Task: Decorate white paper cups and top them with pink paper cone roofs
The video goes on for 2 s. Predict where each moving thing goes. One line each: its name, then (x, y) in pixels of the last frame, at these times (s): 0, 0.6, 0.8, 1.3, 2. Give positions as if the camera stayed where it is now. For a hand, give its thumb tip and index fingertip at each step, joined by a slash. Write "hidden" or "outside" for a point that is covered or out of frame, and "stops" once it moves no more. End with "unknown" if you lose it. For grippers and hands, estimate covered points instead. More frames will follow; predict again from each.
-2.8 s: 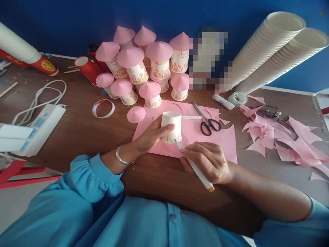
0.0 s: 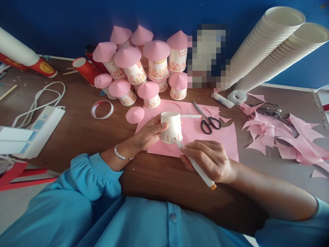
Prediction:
right hand: (183, 153)/(183, 153) (182, 153)/(182, 156) (182, 154)/(181, 158) (182, 160)/(181, 162) (183, 154)/(182, 155)

